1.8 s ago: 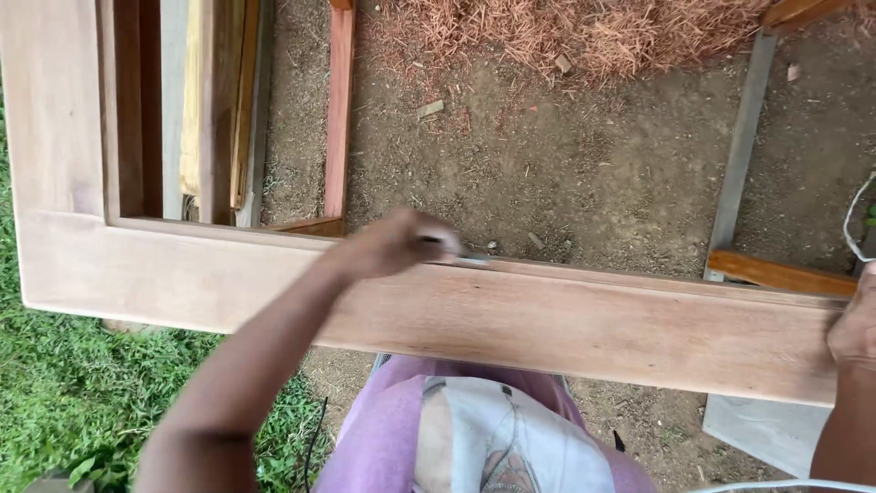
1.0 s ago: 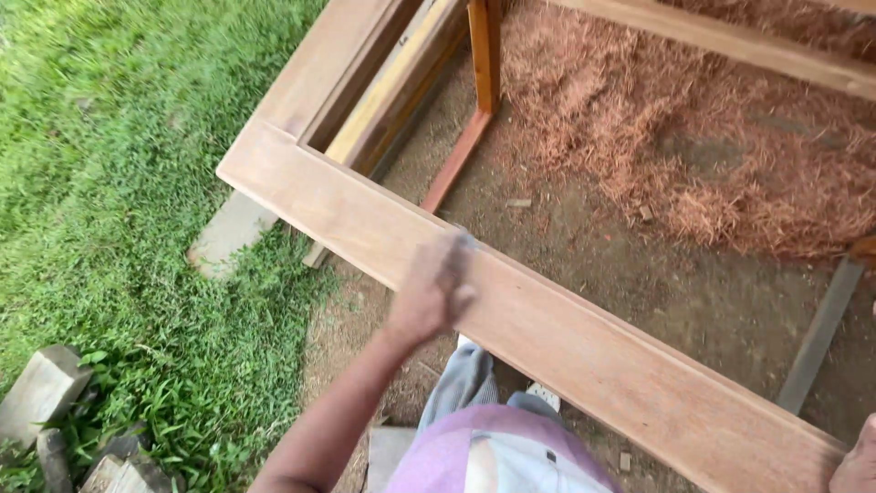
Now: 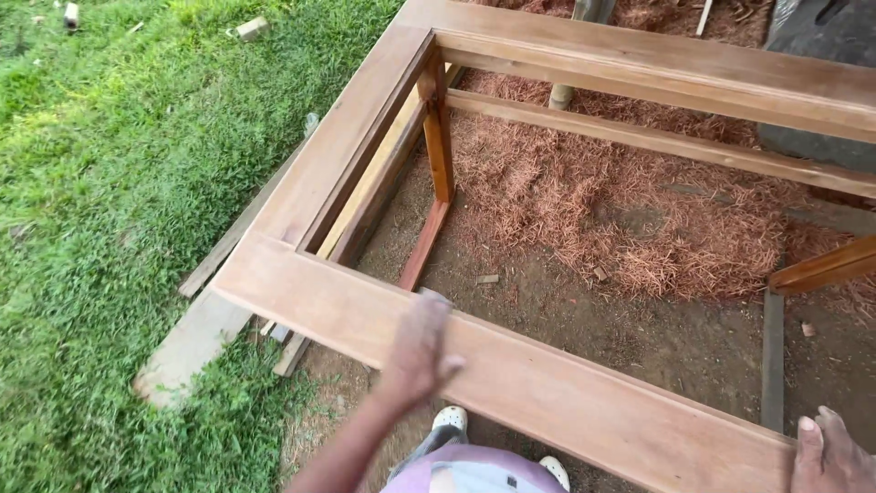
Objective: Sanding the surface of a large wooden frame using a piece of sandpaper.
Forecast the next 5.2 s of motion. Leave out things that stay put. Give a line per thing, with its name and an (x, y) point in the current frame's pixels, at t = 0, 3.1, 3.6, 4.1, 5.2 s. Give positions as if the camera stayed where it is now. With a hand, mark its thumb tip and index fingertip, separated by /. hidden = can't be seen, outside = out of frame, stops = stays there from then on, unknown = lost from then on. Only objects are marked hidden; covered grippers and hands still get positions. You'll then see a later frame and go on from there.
small gray-blue piece of sandpaper: (433, 301) (276, 262) (377, 305) hidden (428, 375)
left hand: (461, 361)/(441, 296) (283, 257)/(258, 231) (377, 313)/(356, 263) unknown

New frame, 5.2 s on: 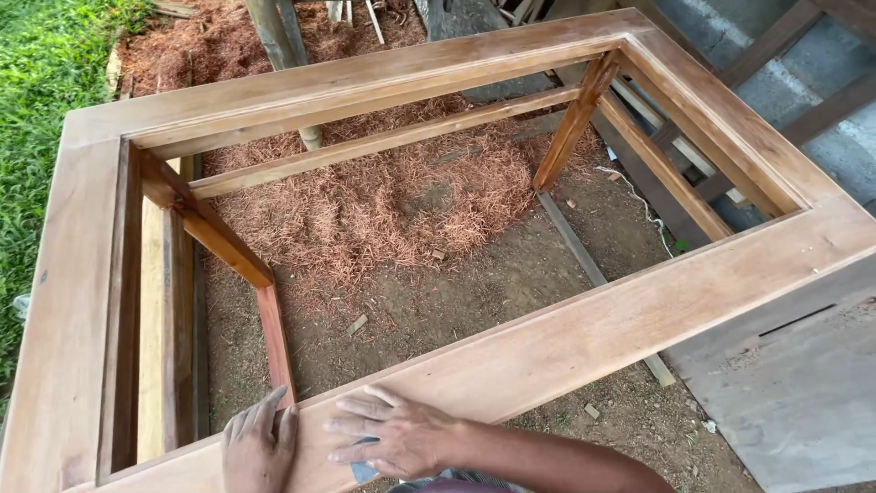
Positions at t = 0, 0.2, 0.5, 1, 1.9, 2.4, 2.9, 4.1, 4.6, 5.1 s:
small gray-blue piece of sandpaper: (364, 463) (435, 404) (634, 303) (427, 414) hidden hidden hidden hidden hidden hidden
left hand: (293, 409)/(280, 385) (291, 413)/(281, 392) (294, 408)/(286, 390) (296, 409)/(287, 392) (288, 411)/(284, 396) (354, 377)/(348, 370) (492, 324)/(477, 319) (443, 332)/(432, 339) (446, 328)/(436, 333) (445, 329)/(437, 331)
right hand: (375, 466)/(335, 456) (457, 398)/(434, 388) (627, 305)/(637, 277) (434, 411)/(425, 373) (459, 428)/(443, 404) (673, 295)/(689, 266) (687, 327)/(679, 283) (798, 224)/(813, 200) (823, 217)/(847, 197) (792, 279)/(789, 247)

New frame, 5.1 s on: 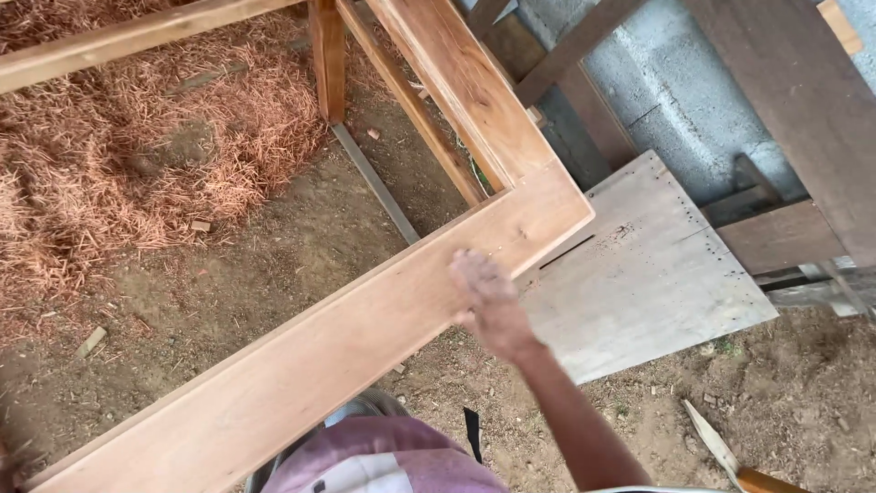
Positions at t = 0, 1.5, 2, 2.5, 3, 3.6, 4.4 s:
right hand: (453, 305)/(453, 263) (498, 191)/(528, 157) (503, 210)/(524, 177) (477, 224)/(516, 192) outside/(120, 456) (259, 389)/(293, 345) (269, 377)/(327, 327)

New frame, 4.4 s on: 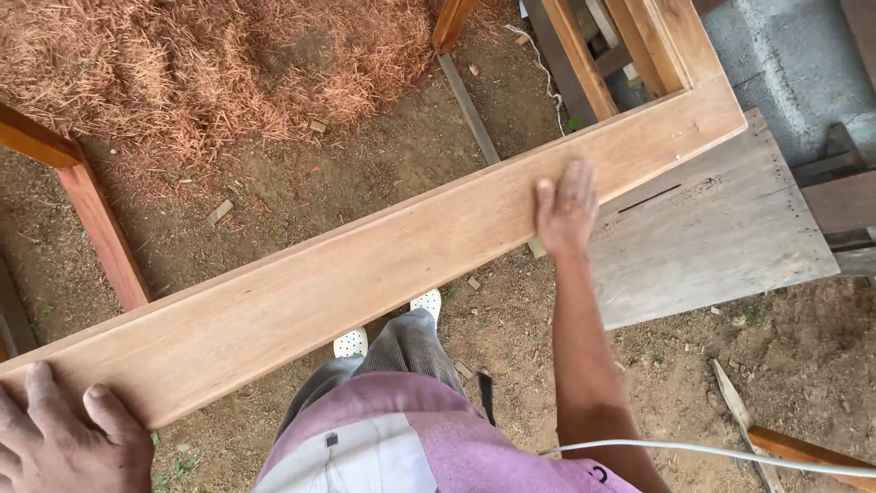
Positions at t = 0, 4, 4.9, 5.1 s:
left hand: (98, 419)/(51, 401) (276, 256)/(250, 269) unknown
right hand: (533, 183)/(569, 158) (588, 146)/(593, 109) (511, 190)/(543, 150) (336, 310)/(356, 227)

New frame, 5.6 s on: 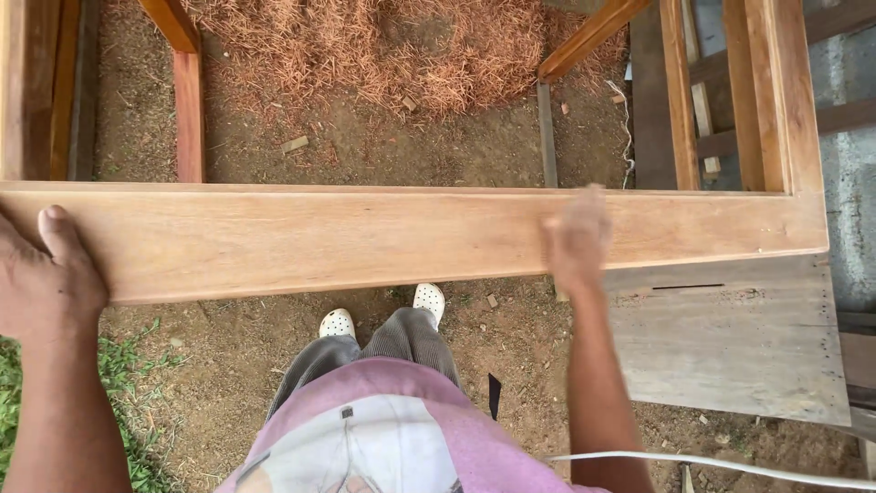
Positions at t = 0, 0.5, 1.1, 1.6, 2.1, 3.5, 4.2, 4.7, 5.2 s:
small gray-blue piece of sandpaper: hidden hidden hidden (394, 233) (372, 214) (420, 210) outside outside outside
left hand: (50, 216)/outside (59, 241)/outside (63, 235)/outside (65, 219)/outside (429, 269)/(387, 210) (472, 272)/(436, 211) (134, 254)/(55, 204) outside outside
right hand: (532, 220)/(572, 186) (384, 196)/(404, 148) (531, 210)/(562, 176) (378, 240)/(409, 180) (539, 185)/(549, 144) (541, 184)/(534, 173) (442, 171)/(457, 186) (463, 165)/(472, 184) (466, 162)/(474, 183)

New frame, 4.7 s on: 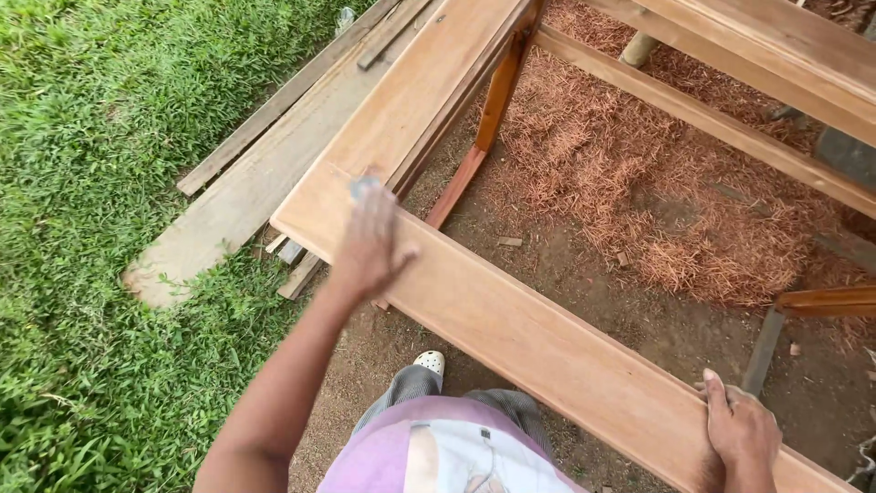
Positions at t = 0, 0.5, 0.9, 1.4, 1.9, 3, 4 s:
small gray-blue piece of sandpaper: (364, 189) (307, 154) (430, 249) (409, 245) (316, 229) hidden (372, 203)
left hand: (423, 252)/(393, 190) (387, 195)/(343, 152) (455, 320)/(442, 254) (434, 277)/(408, 222) (348, 244)/(313, 203) (454, 317)/(447, 257) (376, 222)/(373, 183)

